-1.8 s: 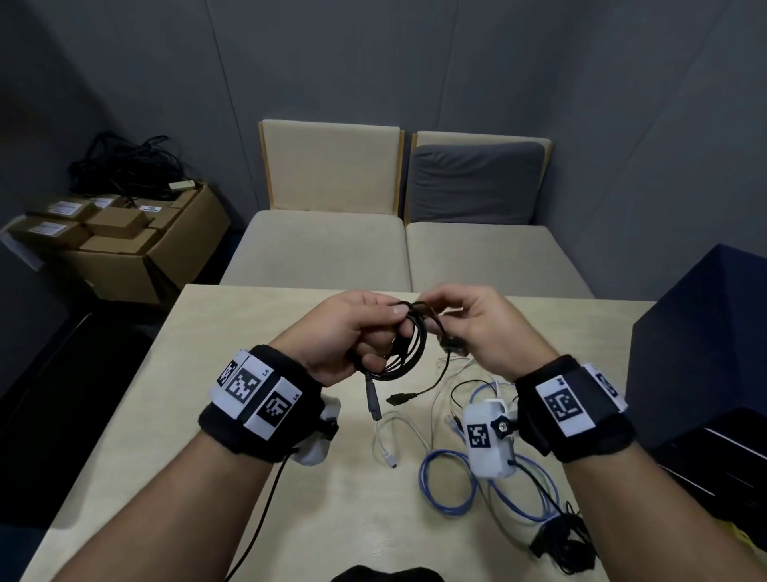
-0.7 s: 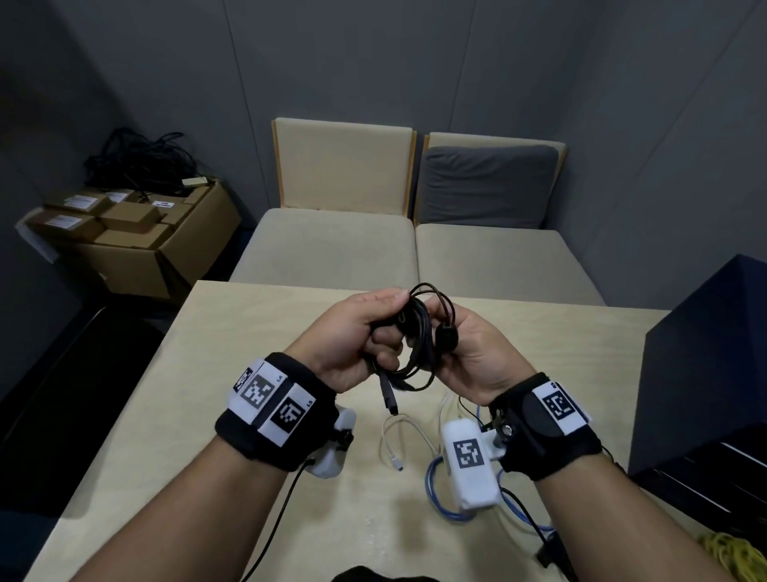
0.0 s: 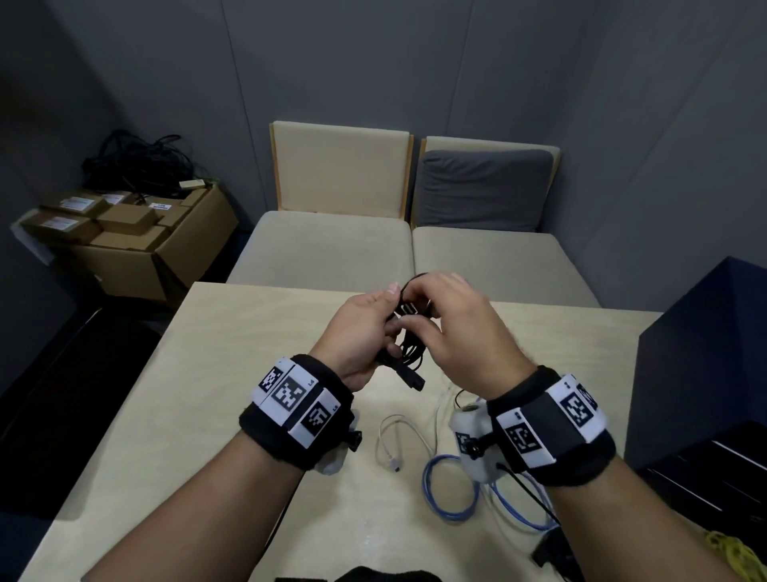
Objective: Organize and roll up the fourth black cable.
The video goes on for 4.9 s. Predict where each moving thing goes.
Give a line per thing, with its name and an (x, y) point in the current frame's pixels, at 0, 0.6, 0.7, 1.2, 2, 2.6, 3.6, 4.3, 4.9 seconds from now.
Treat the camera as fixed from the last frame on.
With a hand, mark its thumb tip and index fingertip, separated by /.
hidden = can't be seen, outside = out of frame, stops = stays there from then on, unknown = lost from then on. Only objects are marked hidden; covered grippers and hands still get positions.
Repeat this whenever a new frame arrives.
black cable: (410, 337) (427, 341) (432, 334) (418, 320) (427, 310) (426, 325) (429, 303) (432, 316) (418, 330)
left hand: (393, 284)/(411, 306) (416, 294)/(410, 305) (414, 279)/(415, 290) (390, 264)/(414, 282) (403, 269)/(422, 284) (409, 273)/(418, 298) (413, 279)/(420, 305) (417, 295)/(421, 313) (396, 290)/(402, 313)
right hand: (405, 314)/(407, 304) (500, 278)/(496, 272) (450, 313)/(446, 305) (437, 308)/(416, 313) (417, 325)/(444, 300) (417, 302)/(437, 276) (431, 314)/(412, 316) (425, 321)/(440, 311) (423, 309)/(438, 313)

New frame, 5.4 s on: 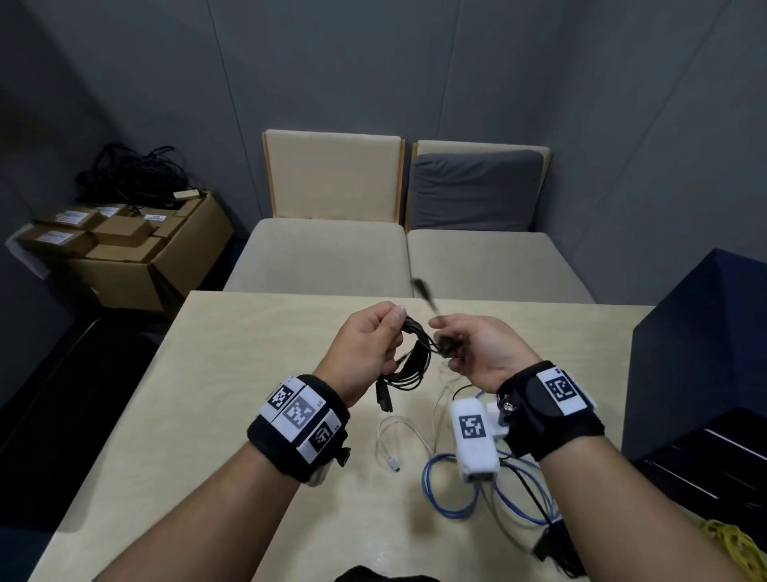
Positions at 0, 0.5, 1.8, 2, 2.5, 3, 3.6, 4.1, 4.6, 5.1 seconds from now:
black cable: (415, 353) (423, 362) (477, 356) (488, 353) (477, 336) (452, 331) (474, 335) (472, 337) (443, 315) (460, 316)
left hand: (396, 307)/(400, 330) (408, 313)/(416, 333) (466, 299)/(474, 318) (470, 298)/(472, 325) (462, 288)/(473, 296) (417, 304)/(436, 307) (423, 317)/(435, 319) (468, 309)/(465, 301) (439, 289)/(457, 296) (453, 290)/(459, 294)
right hand: (441, 332)/(430, 327) (445, 348)/(436, 366) (473, 336)/(466, 329) (519, 261)/(526, 275) (506, 312)/(505, 317) (483, 338)/(466, 358) (486, 323)/(485, 316) (480, 321)/(478, 310) (492, 353)/(493, 363) (470, 326)/(480, 322)

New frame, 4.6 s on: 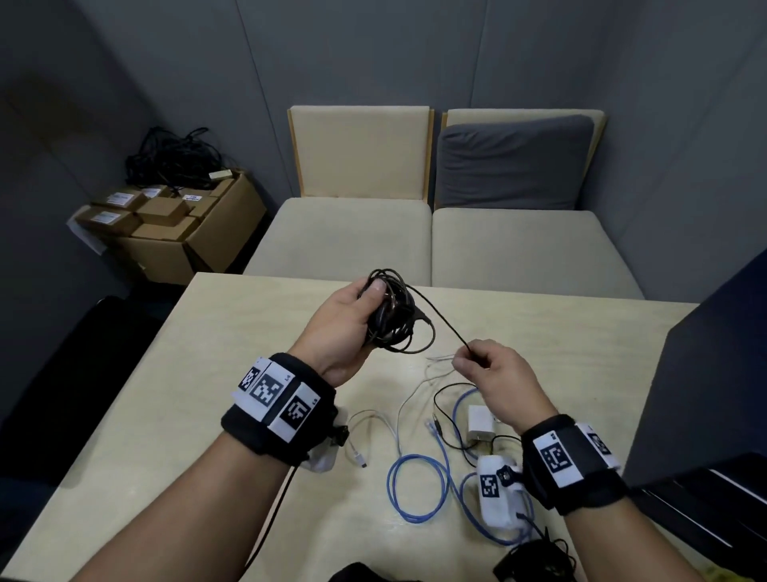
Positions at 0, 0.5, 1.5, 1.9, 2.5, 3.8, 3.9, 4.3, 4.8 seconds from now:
black cable: (394, 314) (407, 318) (408, 325) (399, 319) (392, 311) (415, 314) (418, 317) (408, 318) (397, 319)
left hand: (382, 287)/(400, 296) (396, 290)/(405, 294) (392, 302)/(400, 306) (384, 296)/(394, 299) (371, 286)/(380, 281) (394, 282)/(404, 287) (396, 284)/(405, 290) (383, 288)/(391, 289) (383, 293)/(388, 293)
right hand: (456, 358)/(455, 369) (422, 329)/(433, 326) (436, 303)/(443, 295) (396, 324)/(402, 312) (473, 344)/(461, 332) (432, 337)/(439, 320) (430, 344)/(439, 322) (450, 307)/(458, 308) (401, 320)/(405, 320)

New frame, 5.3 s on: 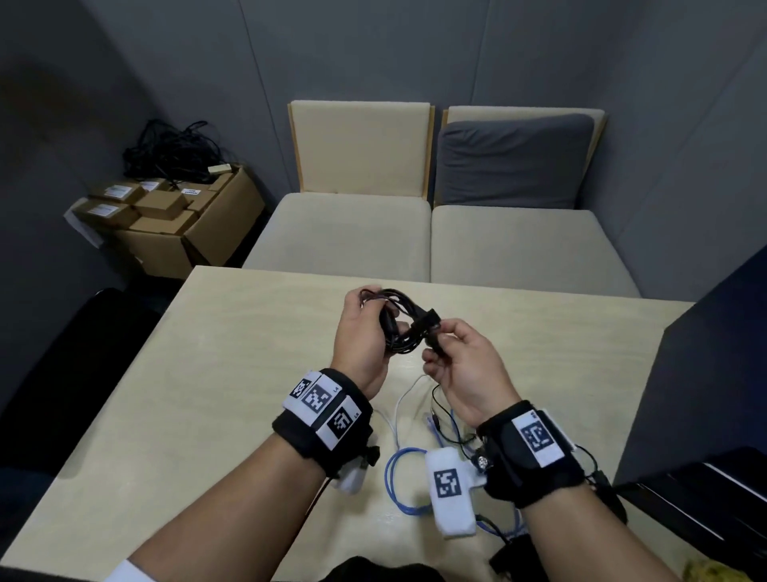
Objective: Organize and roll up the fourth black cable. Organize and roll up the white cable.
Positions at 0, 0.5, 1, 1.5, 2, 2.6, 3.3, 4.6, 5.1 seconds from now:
black cable: (404, 323) (393, 357) (392, 412) (507, 553) outside outside stops
white cable with charger: (405, 392) (405, 392) (405, 392) (405, 392) (405, 392) (405, 392) (405, 392) (453, 269) (472, 234)
left hand: (380, 306)/(385, 295) (371, 348)/(379, 330) (376, 410)/(388, 387) (489, 538)/(496, 529) outside/(634, 563) (645, 553)/(632, 530) (424, 413)/(432, 403) (389, 300)/(403, 287) (385, 325)/(386, 353)
right hand: (436, 341)/(430, 335) (423, 347)/(425, 340) (406, 426)/(422, 398) (525, 579)/(543, 560) outside outside (539, 474)/(542, 482) (504, 285)/(502, 308) (589, 208)/(575, 234)

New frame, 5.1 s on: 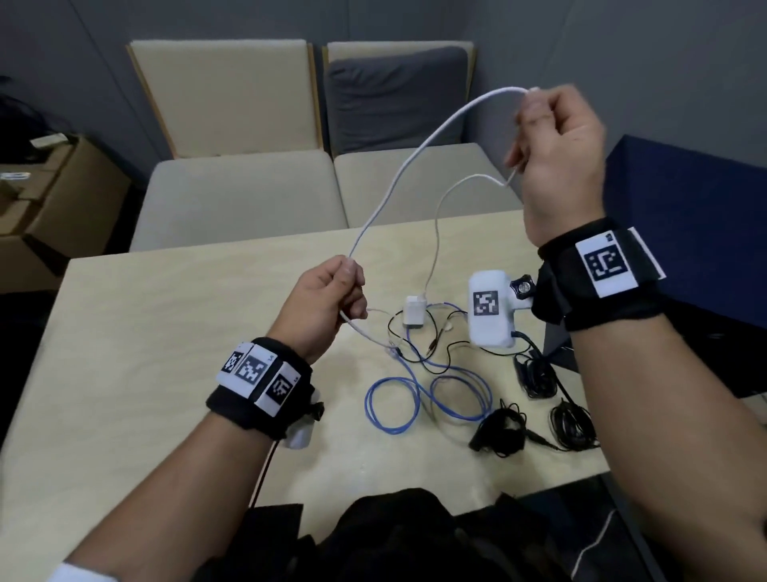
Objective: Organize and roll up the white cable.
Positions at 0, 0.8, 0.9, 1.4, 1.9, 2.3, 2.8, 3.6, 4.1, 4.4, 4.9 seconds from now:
white cable with charger: (449, 122) (413, 190) (411, 194) (334, 280) (371, 263) (351, 261) (256, 213) (353, 243) (287, 210) (309, 224) (338, 268)
left hand: (350, 256)/(358, 283) (374, 263)/(381, 298) (369, 259)/(390, 285) (303, 228)/(308, 203) (359, 275)/(382, 293) (349, 254)/(383, 244) (234, 184)/(208, 145) (354, 236)/(389, 228) (274, 190)/(262, 148) (320, 242)/(327, 210) (329, 239)/(379, 252)
right hand: (526, 99)/(518, 125) (444, 165)/(449, 190) (443, 176)/(449, 208) (373, 330)/(372, 337) (386, 238)/(405, 243) (404, 220)/(411, 243) (385, 305)/(400, 320) (400, 186)/(407, 211) (368, 283)/(366, 295) (358, 286)/(348, 289) (374, 211)/(389, 233)

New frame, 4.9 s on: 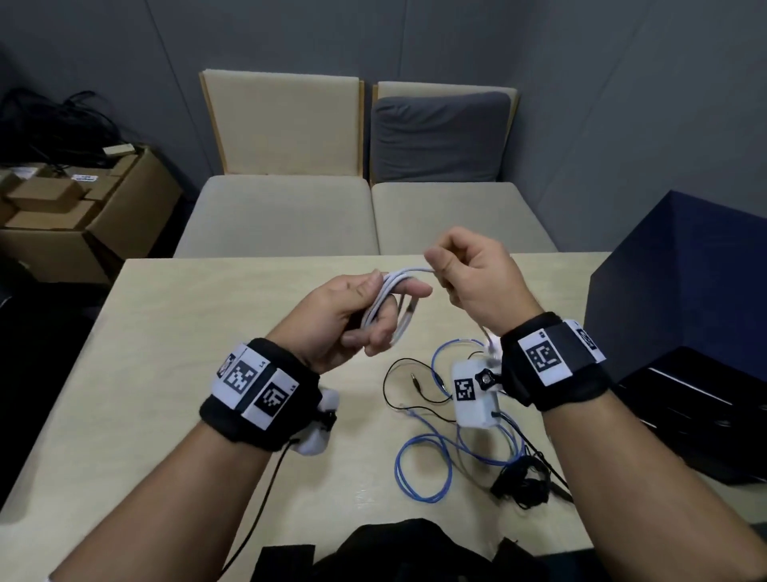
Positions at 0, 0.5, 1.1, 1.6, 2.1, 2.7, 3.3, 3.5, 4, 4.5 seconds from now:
white cable with charger: (386, 298) (365, 273) (391, 318) (396, 343) (399, 337) (381, 314) (391, 309) (401, 307) (397, 300) (388, 289)
left hand: (383, 271)/(428, 287) (349, 243)/(375, 227) (389, 309)/(397, 334) (400, 317)/(402, 332) (389, 308)/(388, 328) (365, 290)/(372, 306) (377, 297)/(382, 308) (390, 293)/(388, 301) (381, 296)/(386, 294) (377, 290)/(376, 293)
right hand: (424, 247)/(437, 269) (396, 333)/(391, 337) (407, 324)/(398, 324) (401, 315)/(398, 311) (421, 296)/(418, 299) (394, 359)/(415, 374) (418, 336)/(429, 350) (434, 322)/(448, 325) (433, 318)/(441, 302) (395, 335)/(389, 316)

